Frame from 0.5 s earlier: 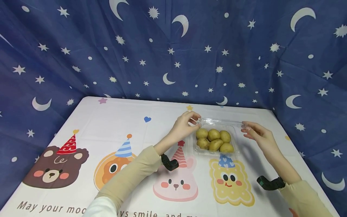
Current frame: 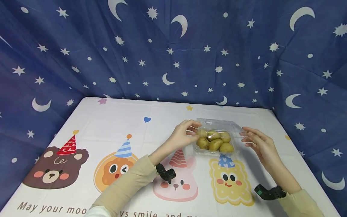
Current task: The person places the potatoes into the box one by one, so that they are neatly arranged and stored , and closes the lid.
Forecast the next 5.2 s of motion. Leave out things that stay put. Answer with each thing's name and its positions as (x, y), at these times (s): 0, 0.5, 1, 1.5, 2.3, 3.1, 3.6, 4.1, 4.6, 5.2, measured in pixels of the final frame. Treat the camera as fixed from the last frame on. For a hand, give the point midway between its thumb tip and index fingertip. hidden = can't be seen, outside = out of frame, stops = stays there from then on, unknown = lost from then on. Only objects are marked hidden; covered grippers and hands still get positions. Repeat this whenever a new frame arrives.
left hand: (200, 132) (197, 129) (196, 134) (196, 140) (195, 142) (195, 145) stops
right hand: (245, 130) (244, 135) (242, 143) (240, 147) (239, 150) (237, 151) stops

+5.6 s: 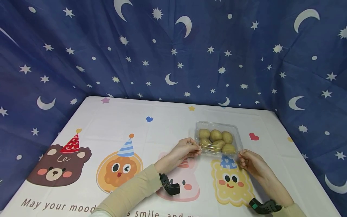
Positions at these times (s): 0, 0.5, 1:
left hand: (198, 147) (198, 147) (191, 144)
right hand: (239, 154) (240, 154) (244, 148)

